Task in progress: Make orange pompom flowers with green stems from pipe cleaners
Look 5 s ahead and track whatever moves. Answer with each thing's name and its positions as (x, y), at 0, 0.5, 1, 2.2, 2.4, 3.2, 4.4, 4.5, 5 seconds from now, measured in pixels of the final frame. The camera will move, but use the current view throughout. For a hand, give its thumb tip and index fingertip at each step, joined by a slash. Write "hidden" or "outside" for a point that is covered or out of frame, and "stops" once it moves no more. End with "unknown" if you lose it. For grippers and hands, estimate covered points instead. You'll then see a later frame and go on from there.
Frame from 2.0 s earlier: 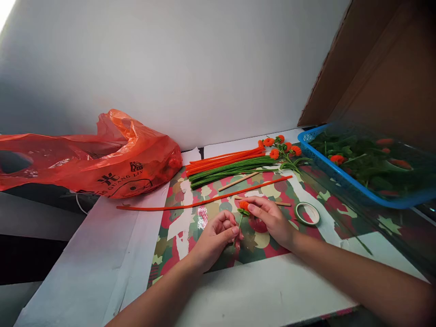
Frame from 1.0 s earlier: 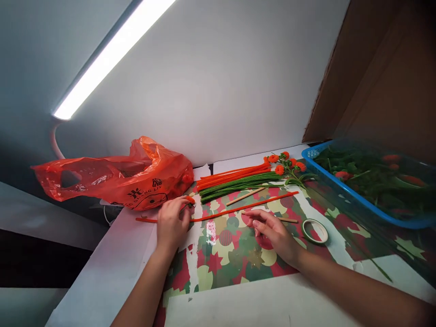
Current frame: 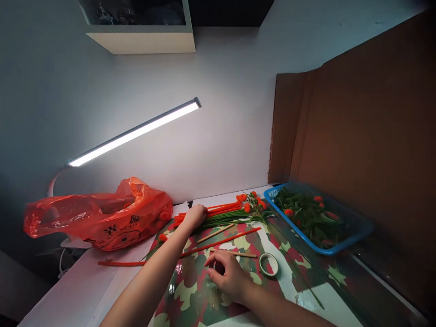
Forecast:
orange pipe cleaner: hidden (208, 198) (206, 207) (199, 250) (213, 268) (209, 289) (186, 306) stops
orange pipe cleaner: hidden hidden hidden (206, 248) (221, 270) (239, 289) (266, 302) stops
left hand: (209, 212)/(209, 207) (204, 202)/(205, 204) (203, 206)/(206, 209) (215, 237)/(205, 257) (219, 278)/(212, 308) (216, 239)/(218, 240) (221, 251)/(220, 252) (221, 252)/(220, 252) (221, 247)/(220, 254)
right hand: (209, 272)/(205, 269) (209, 261)/(208, 256) (215, 247)/(214, 245) (227, 232)/(225, 228) (226, 233)/(222, 242) (223, 238)/(220, 248) (222, 249)/(223, 255) (222, 249)/(224, 255) (221, 249)/(225, 258)

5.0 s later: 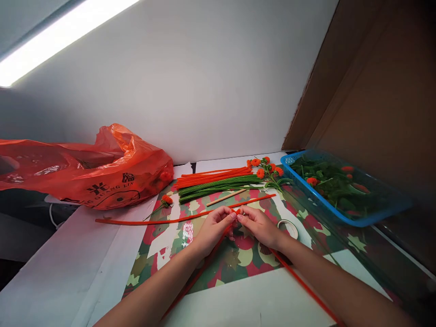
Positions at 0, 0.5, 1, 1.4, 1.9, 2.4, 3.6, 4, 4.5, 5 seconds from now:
orange pipe cleaner: (201, 270) (211, 275) (211, 276) (205, 269) (205, 269) (202, 271) (201, 272) (202, 272) (195, 270) (198, 266)
orange pipe cleaner: (290, 270) (293, 271) (293, 273) (294, 272) (293, 271) (294, 269) (294, 267) (294, 271) (299, 274) (297, 271)
left hand: (238, 213)/(235, 219) (238, 213)/(235, 223) (237, 213)/(235, 221) (238, 213)/(233, 219) (237, 212)/(233, 219) (238, 211)/(232, 219) (237, 211)/(234, 220) (236, 210)/(233, 220) (237, 214)/(231, 224) (236, 219)/(239, 207)
right hand: (237, 215)/(241, 224) (235, 218)/(236, 230) (236, 218)/(236, 230) (235, 219)/(235, 231) (235, 218)/(235, 226) (236, 217)/(234, 216) (238, 216)/(232, 212) (237, 215)/(233, 214) (240, 220)/(236, 225) (241, 211)/(241, 215)

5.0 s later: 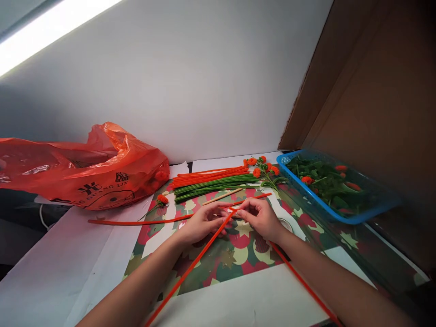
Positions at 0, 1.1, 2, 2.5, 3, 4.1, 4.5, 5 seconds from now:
orange pipe cleaner: (193, 265) (198, 194) (188, 218) (164, 222) (157, 221) (125, 325) (139, 288) (130, 301)
orange pipe cleaner: (291, 268) (291, 274) (295, 271) (289, 270) (292, 271) (272, 297) (266, 305) (280, 309)
left hand: (231, 218)/(235, 206) (232, 212)/(229, 228) (233, 212)/(231, 215) (229, 219)/(243, 212) (227, 217)/(227, 221) (218, 265)/(211, 274) (207, 269)/(211, 275) (207, 279)/(209, 285)
right hand: (236, 210)/(237, 214) (236, 214)/(237, 218) (242, 215)/(238, 219) (246, 215)/(244, 218) (245, 220)/(238, 224) (226, 263)/(226, 267) (220, 274)/(218, 271) (225, 275)/(223, 274)

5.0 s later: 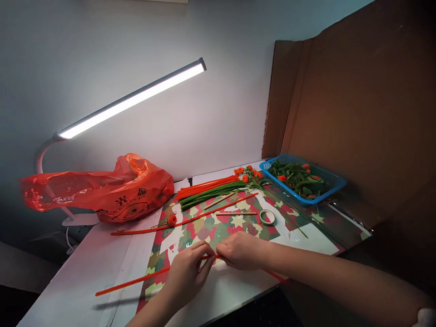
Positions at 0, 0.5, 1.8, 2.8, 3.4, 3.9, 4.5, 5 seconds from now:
orange pipe cleaner: (158, 273) (176, 248) (160, 286) (165, 317) (166, 256) (168, 278) (161, 277) (162, 286)
orange pipe cleaner: (269, 272) (285, 276) hidden hidden (291, 286) (287, 288) (283, 291) (282, 280)
left hand: (212, 256)/(214, 262) (212, 257)/(219, 260) (217, 265)/(212, 278) (219, 279)/(214, 291) (212, 266)/(216, 269) (218, 272)/(213, 281) (215, 267)/(218, 271) (217, 269)/(216, 282)
right hand: (226, 255)/(225, 257) (225, 270)/(229, 266) (227, 260)/(227, 268) (229, 273)/(230, 279) (222, 269)/(229, 278) (225, 266)/(228, 273) (222, 268)/(231, 276) (223, 271)/(228, 280)

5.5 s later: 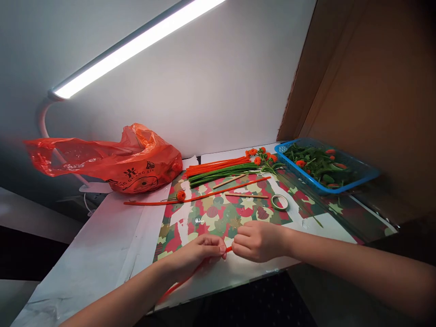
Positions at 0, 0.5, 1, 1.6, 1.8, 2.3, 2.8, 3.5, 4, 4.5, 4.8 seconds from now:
orange pipe cleaner: (188, 276) (179, 238) (170, 265) (175, 266) (175, 265) (178, 258) (233, 216) (255, 199) (245, 193) (240, 199) (240, 204)
orange pipe cleaner: (302, 267) (310, 269) (295, 246) (282, 227) (282, 229) (289, 236) (354, 202) (345, 213) (337, 211) (304, 203) (306, 200)
wooden stick: (247, 195) (247, 195) (247, 195) (247, 195) (247, 195) (247, 195) (247, 195) (247, 195) (218, 168) (210, 177) (209, 175)
left hand: (228, 249)/(221, 258) (222, 241)/(225, 244) (228, 252)/(224, 263) (230, 246)/(223, 256) (228, 249)/(224, 258) (228, 253)/(226, 260) (206, 217)/(207, 221) (231, 193)/(233, 192) (216, 182)/(218, 189) (204, 191)/(208, 201) (204, 191)/(207, 201)
right hand: (237, 247)/(243, 255) (231, 242)/(238, 252) (236, 245)/(239, 251) (238, 246)/(233, 245) (236, 245)/(236, 251) (247, 254)/(247, 260) (307, 208)/(313, 217) (250, 195)/(247, 200) (237, 189)/(237, 196) (234, 198)/(238, 208) (233, 203)/(238, 212)

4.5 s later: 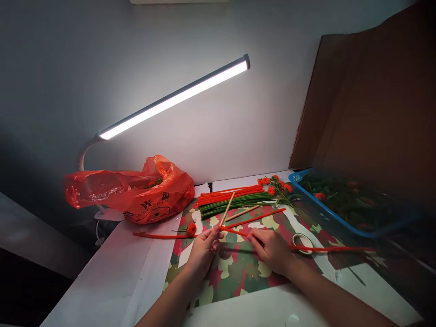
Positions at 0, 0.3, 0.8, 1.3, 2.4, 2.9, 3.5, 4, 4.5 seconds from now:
orange pipe cleaner: (258, 237) (258, 243) (257, 242) (266, 244) (264, 217) (248, 235) (260, 224) (257, 234) (259, 224)
orange pipe cleaner: (336, 249) (338, 245) (334, 246) (344, 249) (321, 223) (305, 227) (310, 223) (310, 229) (316, 231)
wooden stick: (226, 212) (225, 210) (224, 211) (250, 237) hidden (221, 213) (227, 215) (232, 217) (256, 253)
left hand: (219, 226)/(221, 237) (219, 227)/(221, 237) (220, 228)/(220, 237) (228, 238)/(225, 252) (232, 240)/(233, 254) (208, 227)/(206, 244) (223, 240)/(223, 253) (215, 230)/(212, 247) (230, 249)/(229, 272)
right hand: (250, 235)/(255, 247) (249, 241)/(255, 252) (251, 240)/(258, 251) (255, 237)/(263, 248) (234, 231)/(239, 244) (235, 239)/(249, 247) (235, 235)/(246, 243) (230, 242)/(239, 253) (234, 240)/(245, 244)

